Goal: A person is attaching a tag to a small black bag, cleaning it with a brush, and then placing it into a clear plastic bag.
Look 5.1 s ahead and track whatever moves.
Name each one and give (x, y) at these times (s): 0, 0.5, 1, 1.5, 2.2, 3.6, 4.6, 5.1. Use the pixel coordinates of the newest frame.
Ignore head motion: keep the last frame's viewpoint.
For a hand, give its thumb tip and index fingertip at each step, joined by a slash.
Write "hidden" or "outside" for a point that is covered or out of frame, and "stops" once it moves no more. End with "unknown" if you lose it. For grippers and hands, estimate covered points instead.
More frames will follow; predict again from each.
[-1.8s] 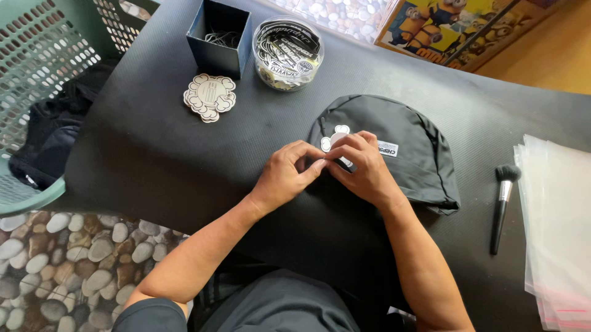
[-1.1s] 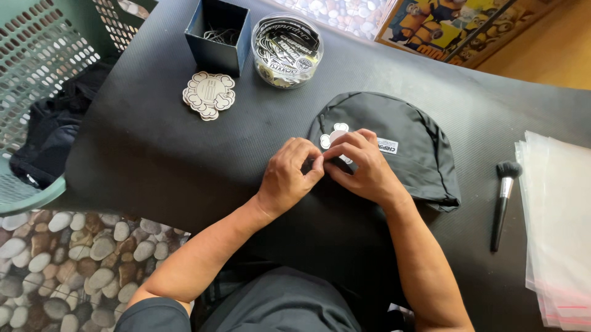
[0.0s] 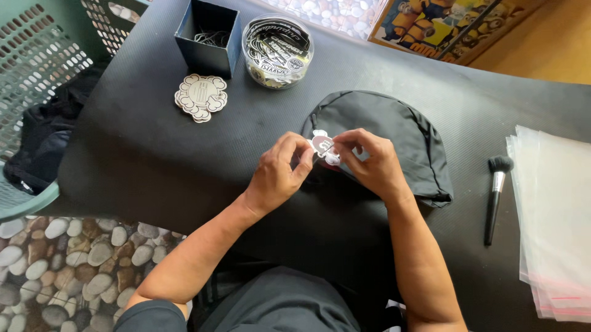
white and maroon flower-shaped tag: (324, 147) (316, 136) (318, 148) (316, 149) (315, 150) (324, 159) stops
left hand: (311, 150)/(308, 153) (307, 150)/(307, 153) (313, 165)/(310, 166) (313, 154)/(309, 157) (317, 166)/(311, 160) (313, 167)/(317, 161) (311, 161)/(312, 157) (304, 162)/(308, 163)
right hand: (337, 145)/(337, 139) (337, 143)/(335, 141) (326, 158)/(324, 158) (315, 161)/(318, 158) (319, 158)/(324, 156) (317, 158)/(316, 155) (313, 166)/(315, 160) (313, 166)/(311, 155)

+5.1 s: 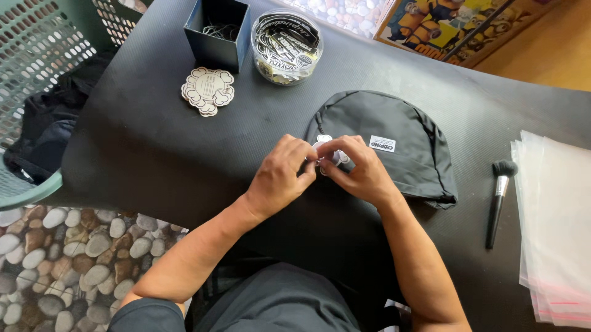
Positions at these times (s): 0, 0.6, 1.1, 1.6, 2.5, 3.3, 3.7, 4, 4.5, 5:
right hand: (320, 164)/(318, 153) (321, 161)/(316, 150) (325, 159)/(322, 153) (322, 165)/(320, 160) (326, 156)/(324, 154) (330, 160)/(327, 159) (330, 159)/(327, 159) (331, 160)/(326, 160) (329, 156)/(325, 153) (325, 156)/(323, 155)

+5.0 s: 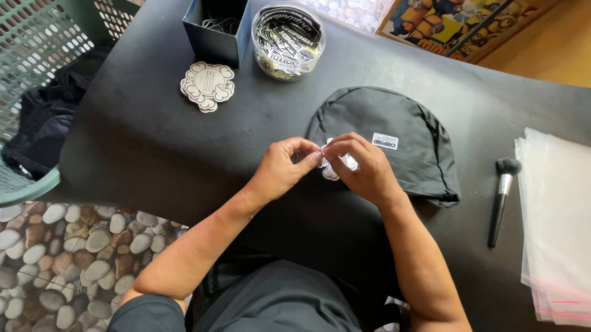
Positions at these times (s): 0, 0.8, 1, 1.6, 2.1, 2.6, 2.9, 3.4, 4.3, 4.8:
right hand: (327, 153)/(325, 152) (328, 152)/(326, 154) (330, 154)/(326, 155) (330, 153)/(325, 150) (324, 153)/(322, 158) (321, 155)/(319, 148) (320, 156)/(321, 147) (324, 158)/(324, 145) (317, 162)/(323, 157) (318, 158)/(325, 155)

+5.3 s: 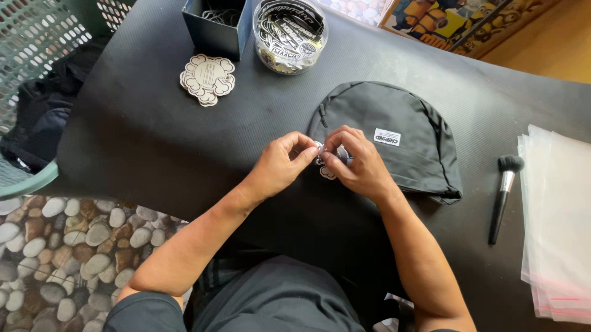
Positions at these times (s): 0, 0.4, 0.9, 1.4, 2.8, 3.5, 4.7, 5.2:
left hand: (317, 149)/(318, 147) (318, 151)/(318, 148) (316, 150)/(319, 148) (318, 153)/(319, 150) (315, 152)/(315, 153) (315, 153)/(312, 157) (316, 155)/(318, 156) (312, 152)/(318, 150)

